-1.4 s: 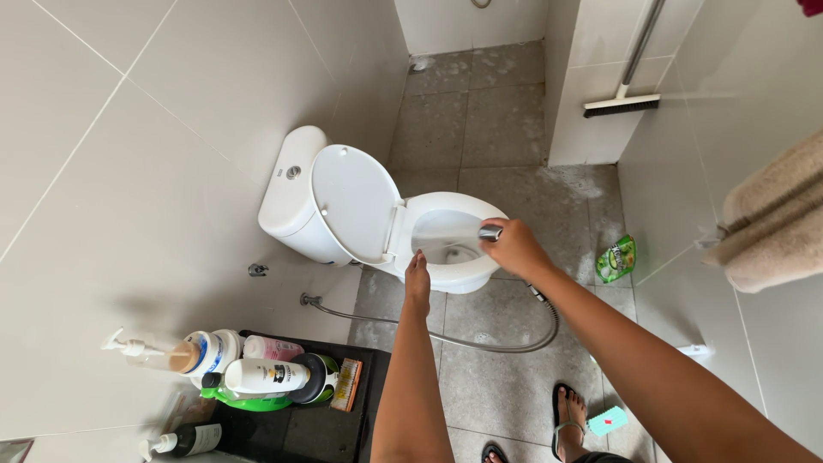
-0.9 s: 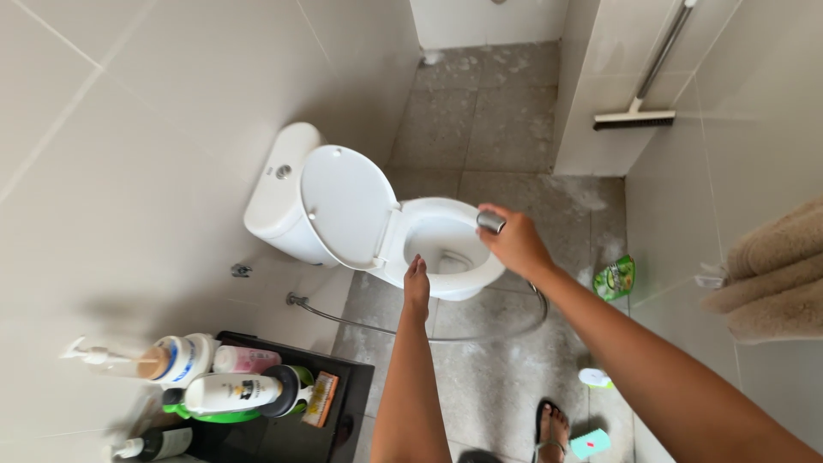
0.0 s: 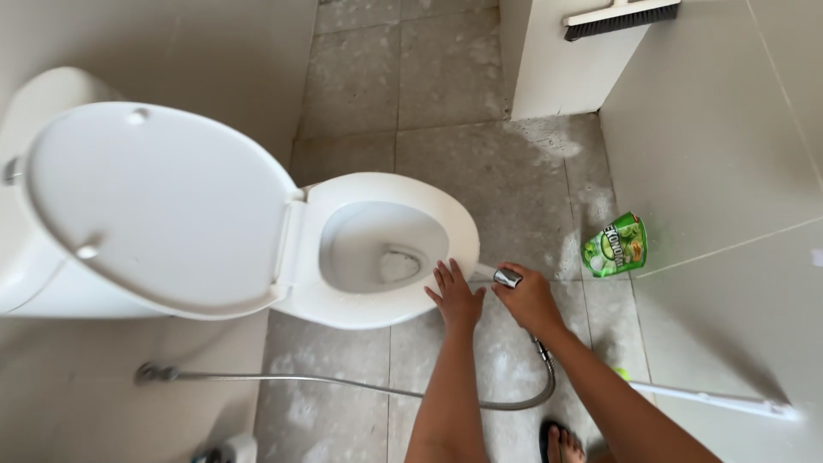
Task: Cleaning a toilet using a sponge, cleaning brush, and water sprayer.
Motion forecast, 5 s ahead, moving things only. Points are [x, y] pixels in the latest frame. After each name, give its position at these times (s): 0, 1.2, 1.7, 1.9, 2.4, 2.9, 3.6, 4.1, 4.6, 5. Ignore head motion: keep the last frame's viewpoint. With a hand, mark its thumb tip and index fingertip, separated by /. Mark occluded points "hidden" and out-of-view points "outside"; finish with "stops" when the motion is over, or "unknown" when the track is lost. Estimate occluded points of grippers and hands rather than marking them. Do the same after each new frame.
chrome bidet sprayer with hose: [508, 278] [285, 169] [232, 179] [194, 189] [141, 248] outside [584, 306] [619, 437] [679, 367] [718, 368]
white toilet seat ring: [383, 248] [257, 145] [240, 194] [240, 199] [259, 195] stops
left hand: [484, 290]/[450, 261] [208, 203]/[175, 121] [160, 212]/[111, 158] [172, 234]/[138, 194] [116, 273]/[100, 255] [159, 394]/[144, 365] [223, 399]/[205, 356] [281, 412]/[263, 369] [329, 408]/[311, 361] [347, 403]/[333, 356]
right hand: [493, 285]/[498, 267] [255, 189]/[277, 161] [200, 200]/[221, 167] [155, 214]/[177, 180] [85, 300]/[102, 223] outside/[221, 433] [482, 399]/[474, 253] outside/[550, 416] [664, 413]/[642, 365] [718, 417]/[675, 354]

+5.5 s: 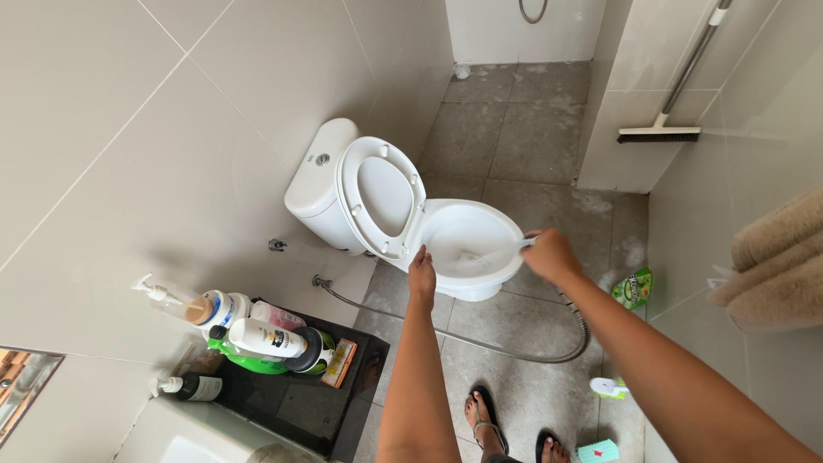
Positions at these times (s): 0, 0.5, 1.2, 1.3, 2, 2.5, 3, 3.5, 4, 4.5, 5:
chrome bidet sprayer with hose: [529, 242] [503, 213] [491, 111] [489, 94] [481, 42] [441, 37] [411, 41] [413, 35] [422, 48] [433, 73] [427, 74]
left hand: [427, 254]/[424, 246] [431, 238]/[428, 230] [436, 141]/[433, 139] [437, 133]/[433, 131] [436, 105]/[431, 105] [394, 108]/[388, 113] [397, 124]/[390, 133] [421, 107]/[413, 118] [429, 112]/[420, 123] [443, 122]/[436, 134] [450, 125]/[441, 137]
right hand: [522, 250]/[522, 238] [496, 221]/[497, 217] [471, 99]/[474, 102] [469, 81]/[469, 84] [463, 35]/[462, 38] [425, 36]/[424, 41] [401, 43]/[395, 48] [404, 34]/[397, 42] [414, 47]/[406, 54] [427, 75]/[421, 82] [424, 75]/[415, 83]

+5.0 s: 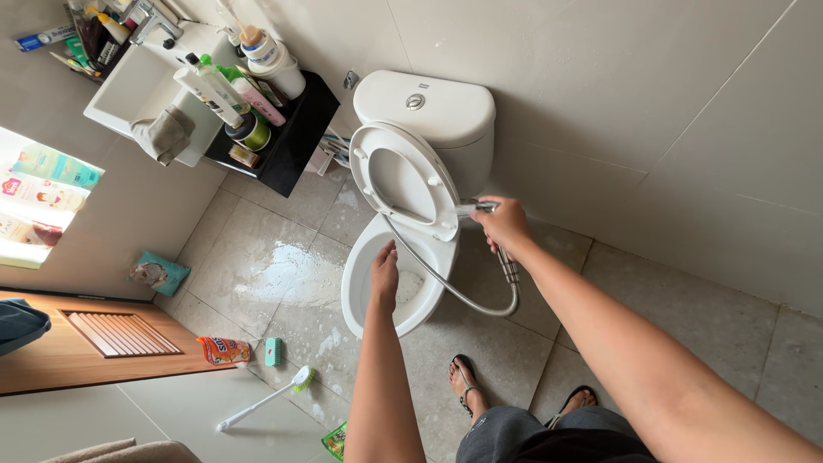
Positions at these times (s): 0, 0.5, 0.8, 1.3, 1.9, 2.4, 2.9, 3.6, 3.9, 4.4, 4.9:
chrome bidet sprayer with hose: [492, 223] [484, 225] [482, 231] [509, 260] [517, 266] [540, 265] [509, 273] [456, 245] [464, 225] [550, 227] [577, 278]
left hand: [394, 252]/[393, 240] [394, 249]/[392, 237] [394, 252]/[393, 240] [400, 261]/[401, 250] [402, 263]/[402, 251] [407, 258]/[408, 246] [399, 263]/[401, 253] [420, 240]/[435, 244] [465, 219]/[472, 239] [537, 250]/[537, 235] [552, 290]/[565, 283]
right hand: [472, 215]/[477, 201] [464, 217]/[469, 206] [460, 224]/[462, 213] [491, 243]/[498, 245] [503, 245]/[517, 248] [530, 242]/[541, 247] [494, 252]/[505, 256] [445, 211]/[455, 217] [461, 195]/[467, 208] [573, 186]/[566, 195] [728, 303]/[717, 280]

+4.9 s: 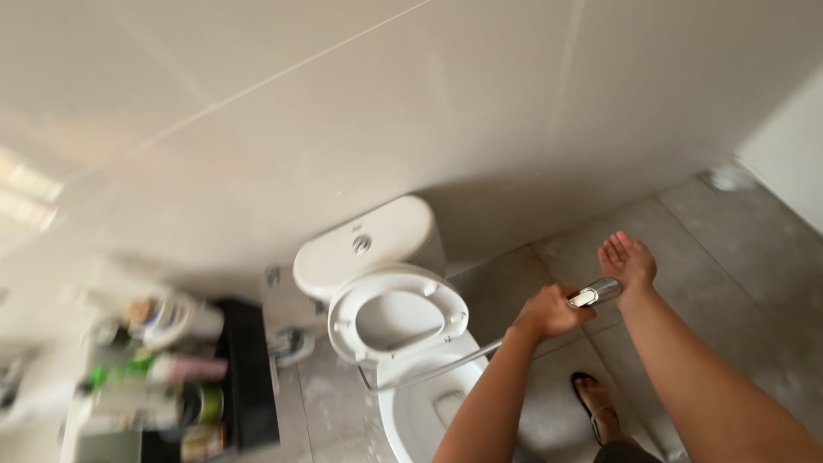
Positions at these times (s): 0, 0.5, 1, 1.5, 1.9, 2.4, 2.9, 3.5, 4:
chrome bidet sprayer with hose: [592, 295] [601, 352] [605, 391] [573, 439] [535, 416] [471, 378] [474, 407] outside [459, 420]
left hand: [591, 316]/[583, 305] [593, 385]/[593, 370] [588, 441]/[574, 424] outside outside [398, 452]/[406, 434] [428, 370]/[446, 372] [520, 399]/[540, 397] [498, 382]/[517, 375]
right hand: [639, 241]/[619, 233] [649, 304]/[632, 294] [676, 349]/[656, 331] [635, 386]/[628, 369] [597, 362]/[568, 345] [444, 380]/[446, 359] [382, 428]/[402, 424] outside [360, 458]/[402, 453]

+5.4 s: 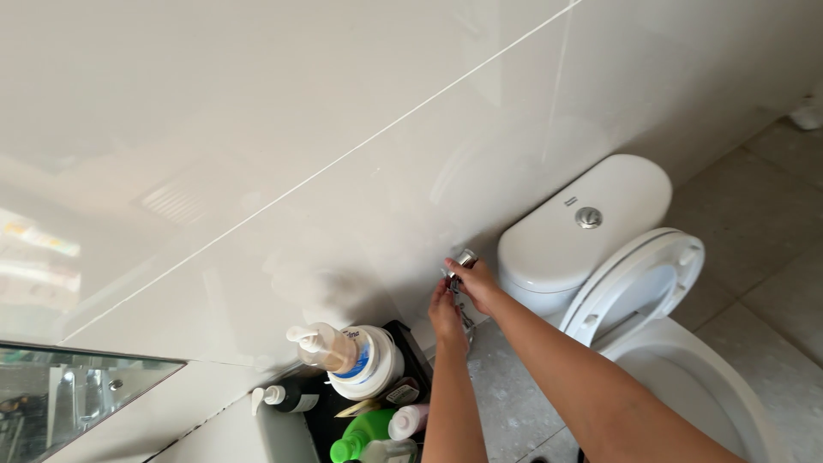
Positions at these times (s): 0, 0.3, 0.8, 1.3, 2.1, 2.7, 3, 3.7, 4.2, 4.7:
chrome bidet sprayer with hose: [459, 268] [453, 272] [440, 276] stops
white toilet seat ring: [639, 293] [639, 293] [639, 293] [648, 297] [643, 296] [638, 298] [630, 302] [644, 326] stops
white toilet lid: [631, 287] [631, 287] [631, 287] [622, 286] [610, 290] [602, 290] [600, 293] [610, 308] stops
left hand: [448, 293]/[445, 280] [446, 296]/[441, 277] [566, 256]/[565, 236] [589, 241]/[578, 221] [579, 239]/[571, 224] [568, 244]/[563, 219] [603, 254]/[601, 234] [600, 279]/[618, 256] [602, 286]/[620, 261] [598, 286]/[615, 262]
right hand: [447, 260]/[453, 265] [462, 258]/[472, 258] [629, 247]/[626, 234] [679, 236]/[675, 224] [688, 240]/[682, 230] [753, 269]/[746, 260] [777, 285]/[763, 276] [811, 340]/[794, 326] [820, 342]/[800, 329] [818, 352]/[802, 340]

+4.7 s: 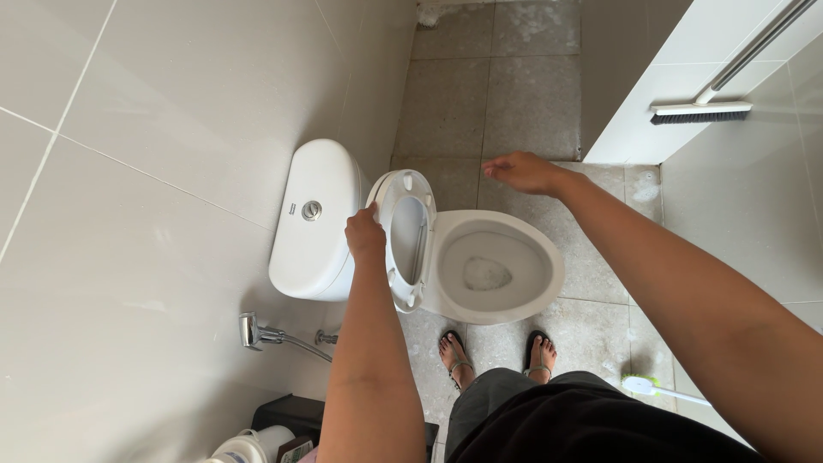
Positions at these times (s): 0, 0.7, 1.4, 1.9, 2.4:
white toilet seat ring: [406, 239] [413, 240] [413, 244] [441, 227] [510, 278]
white toilet lid: [399, 237] [404, 237] [403, 241] [429, 224] [470, 252]
left hand: [376, 228]/[373, 203] [387, 229]/[374, 205] [387, 234]/[374, 209] [439, 244]/[422, 221] [450, 231]/[444, 216]
right hand: [486, 172]/[483, 168] [482, 178]/[480, 174] [485, 182]/[482, 178] [464, 211]/[463, 190] [482, 213]/[478, 200]

